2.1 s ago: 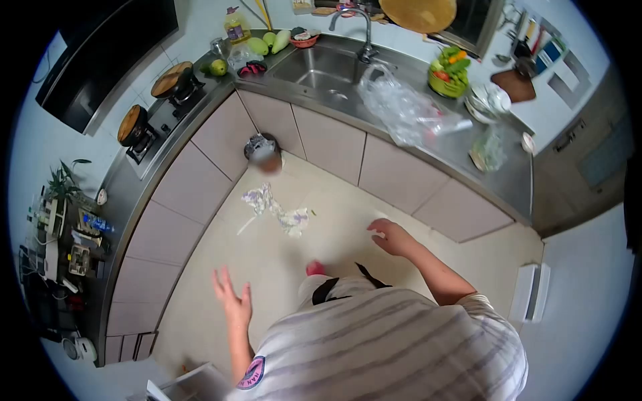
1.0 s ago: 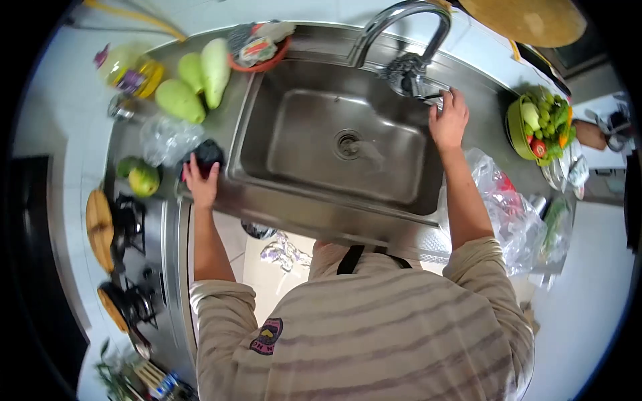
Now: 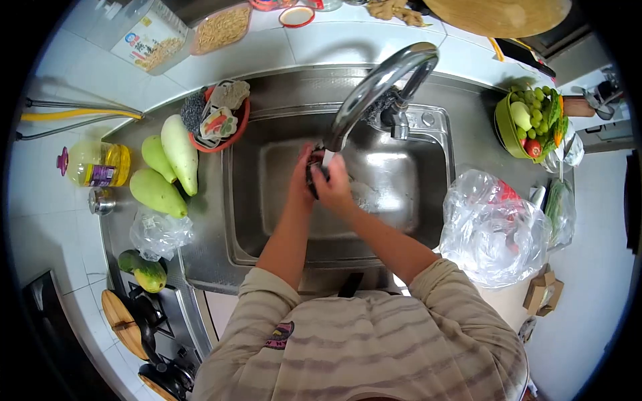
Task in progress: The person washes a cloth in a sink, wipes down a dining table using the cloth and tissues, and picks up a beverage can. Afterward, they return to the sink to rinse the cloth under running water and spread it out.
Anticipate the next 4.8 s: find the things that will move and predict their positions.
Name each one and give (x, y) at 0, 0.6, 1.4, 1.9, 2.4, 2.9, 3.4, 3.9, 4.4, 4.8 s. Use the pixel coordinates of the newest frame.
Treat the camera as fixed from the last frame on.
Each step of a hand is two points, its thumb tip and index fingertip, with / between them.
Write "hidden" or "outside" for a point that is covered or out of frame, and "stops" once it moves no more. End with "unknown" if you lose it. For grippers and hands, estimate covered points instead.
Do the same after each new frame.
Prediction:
pink and dark gray cleaning cloth: (316, 170) (306, 174) (331, 182) (325, 170) (317, 169) (320, 169) (324, 171) (323, 174) (328, 173) (329, 170)
left hand: (303, 151)/(318, 149) (310, 158)/(324, 159) (318, 166)/(329, 167) (305, 156)/(320, 153) (317, 163)/(326, 160) (306, 161)/(318, 161) (306, 159)/(319, 159) (312, 161)/(327, 157) (312, 164)/(329, 161) (310, 165)/(320, 162)
right hand: (316, 168)/(320, 156) (302, 186)/(306, 178) (322, 162)/(321, 163) (333, 157)/(325, 163) (312, 197)/(314, 181) (317, 182)/(325, 176) (326, 159)/(332, 157) (316, 165)/(323, 155) (329, 158)/(329, 155) (415, 120)/(411, 135)

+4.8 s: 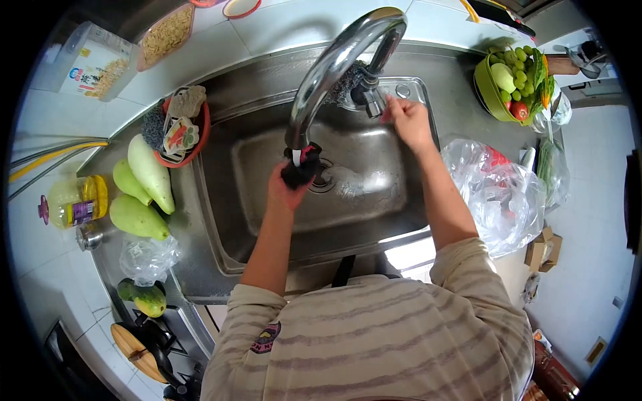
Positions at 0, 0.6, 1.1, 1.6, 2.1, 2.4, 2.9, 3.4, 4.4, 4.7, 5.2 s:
pink and dark gray cleaning cloth: (301, 166) (329, 162) (318, 218) (277, 204) (273, 219) (324, 225) (490, 333) (531, 330) (537, 366) (523, 386) (522, 397)
left hand: (283, 161)/(293, 154) (337, 173)/(327, 148) (313, 175)/(322, 182) (259, 191)/(273, 193) (266, 199)/(277, 201) (284, 235)/(269, 209) (480, 335)/(490, 320) (546, 324)/(545, 319) (531, 365)/(530, 365) (531, 379)/(530, 380) (531, 373)/(531, 372)
right hand: (388, 95)/(386, 112) (333, 156)/(323, 149) (317, 178)/(307, 186) (269, 208)/(278, 191) (275, 233)/(274, 225) (326, 221)/(333, 211) (501, 335)/(506, 327) (522, 331)/(523, 329) (538, 369)/(539, 367) (525, 382)/(526, 383) (524, 394)/(524, 395)

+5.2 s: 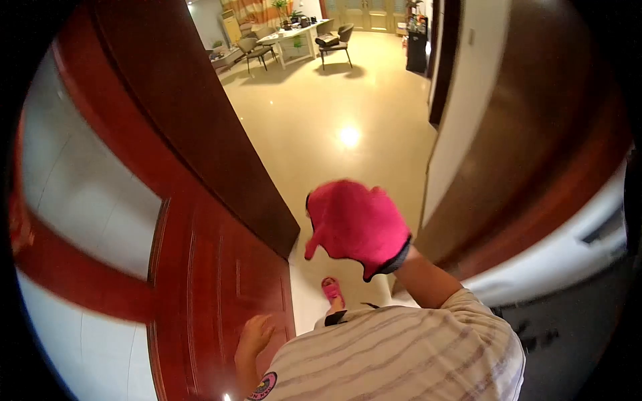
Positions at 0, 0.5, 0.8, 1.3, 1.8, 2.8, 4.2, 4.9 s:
pink and dark gray cleaning cloth: (356, 227) (347, 94) (303, 66) (288, 44) (298, 38) (297, 28) (293, 32) (283, 32)
left hand: (275, 326)/(272, 316) (312, 106)/(311, 98) (288, 69)/(291, 69) (287, 45)/(287, 44) (282, 42)/(284, 41) (277, 37)/(277, 38) stops
right hand: (339, 245)/(339, 235) (339, 92)/(339, 90) (297, 63)/(290, 59) (311, 49)/(306, 54) (299, 36)/(296, 37) (300, 26)/(297, 27) (293, 32)/(292, 32) (283, 32)/(283, 32)

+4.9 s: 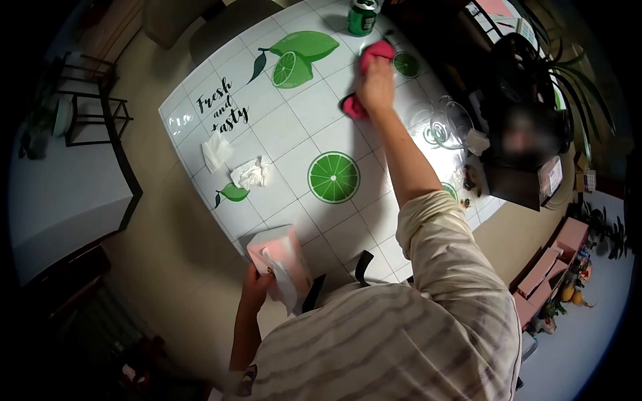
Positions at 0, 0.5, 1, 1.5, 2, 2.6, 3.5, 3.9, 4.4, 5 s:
pink and dark gray cleaning cloth: (369, 72) (294, 137) (359, 80) (203, 75) (245, 193) (278, 36) (315, 115) (288, 224) (282, 231) (322, 306)
pink tissue pack: (280, 261) (278, 258) (277, 260) (284, 258) (292, 256) (225, 297) (218, 105) (221, 116) stops
crumpled white tissue: (252, 173) (252, 173) (252, 173) (252, 173) (277, 204) (310, 228) (310, 228) (310, 228) (307, 243) (320, 316)
flatter crumpled white tissue: (217, 151) (217, 151) (217, 151) (217, 151) (265, 222) (320, 255) (320, 255) (320, 255) (320, 255) hidden
left hand: (269, 273)/(266, 259) (271, 271)/(264, 251) (273, 273)/(265, 252) (275, 275)/(269, 259) (285, 281)/(270, 257) (204, 300)/(201, 287) (203, 116)/(209, 111) (273, 229)/(280, 206) (266, 243)/(276, 229) (319, 322)/(320, 312)
right hand: (367, 76)/(370, 59) (308, 151)/(291, 136) (350, 96)/(353, 69) (210, 80)/(197, 74) (263, 195)/(253, 202) (283, 30)/(271, 21) (340, 111)/(317, 99) (298, 221)/(278, 220) (309, 260)/(290, 227) (329, 325)/(308, 324)

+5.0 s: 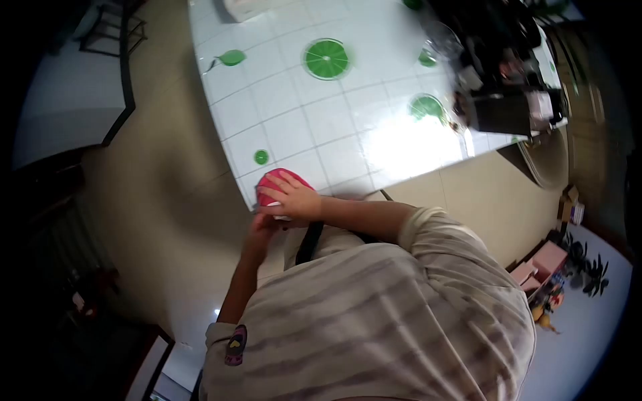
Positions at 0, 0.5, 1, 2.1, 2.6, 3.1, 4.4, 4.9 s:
pink and dark gray cleaning cloth: (281, 190) (455, 128) (407, 106) (321, 162) (463, 133) (487, 117) (406, 52) (433, 29)
crumpled white tissue: (276, 211) (449, 133) (402, 115) (322, 187) (466, 145) (485, 133) (389, 58) (428, 35)
small clear glass pitcher: (441, 44) (441, 44) (441, 44) (441, 44) (441, 44) (441, 44) (345, 5) (344, 8)
left hand: (273, 221)/(277, 208) (276, 226)/(283, 216) (269, 201)/(278, 194) (241, 173)/(250, 165) (413, 105)/(422, 96) (463, 113)/(465, 109) (347, 9)/(332, 2) (319, 79)/(314, 69)
right hand: (284, 222)/(259, 208) (447, 133)/(457, 120) (399, 112)/(403, 95) (320, 192)/(305, 174) (460, 141)/(472, 126) (486, 125)/(490, 113) (394, 65)/(403, 42) (427, 37)/(437, 21)

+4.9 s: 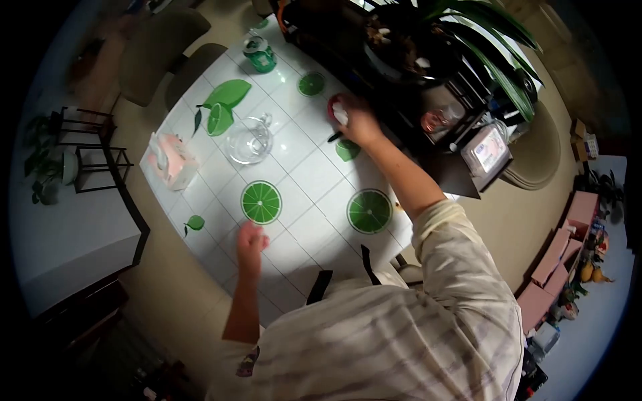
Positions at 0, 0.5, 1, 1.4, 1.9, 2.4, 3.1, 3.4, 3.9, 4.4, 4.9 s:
pink and dark gray cleaning cloth: (340, 109) (291, 228) (368, 262) (435, 222) (491, 159) (499, 148) (551, 104) (542, 104) (526, 104) (528, 99) (538, 72)
crumpled white tissue: (341, 114) (288, 243) (369, 276) (435, 237) (496, 168) (503, 157) (558, 104) (548, 104) (531, 110) (529, 107) (542, 76)
black car key with keyring: hidden hidden hidden (525, 98) (525, 98) (525, 98) (536, 118) (541, 128) (503, 140) (506, 135) (516, 129)
left hand: (259, 233)/(253, 221) (258, 269)/(255, 256) (284, 257)/(285, 243) (334, 247)/(334, 234) (420, 250)/(419, 239) (469, 208)/(469, 198) (529, 101)/(534, 93) (538, 135)/(539, 123) (499, 146)/(495, 130) (499, 143)/(495, 129) (528, 157)/(527, 143)
right hand: (339, 122)/(339, 98) (284, 240)/(280, 235) (369, 278)/(358, 268) (434, 238)/(428, 228) (494, 172)/(492, 160) (501, 159)/(499, 147) (553, 105)/(549, 98) (544, 109)/(540, 98) (528, 110)/(528, 105) (528, 109)/(528, 99) (539, 77)/(541, 71)

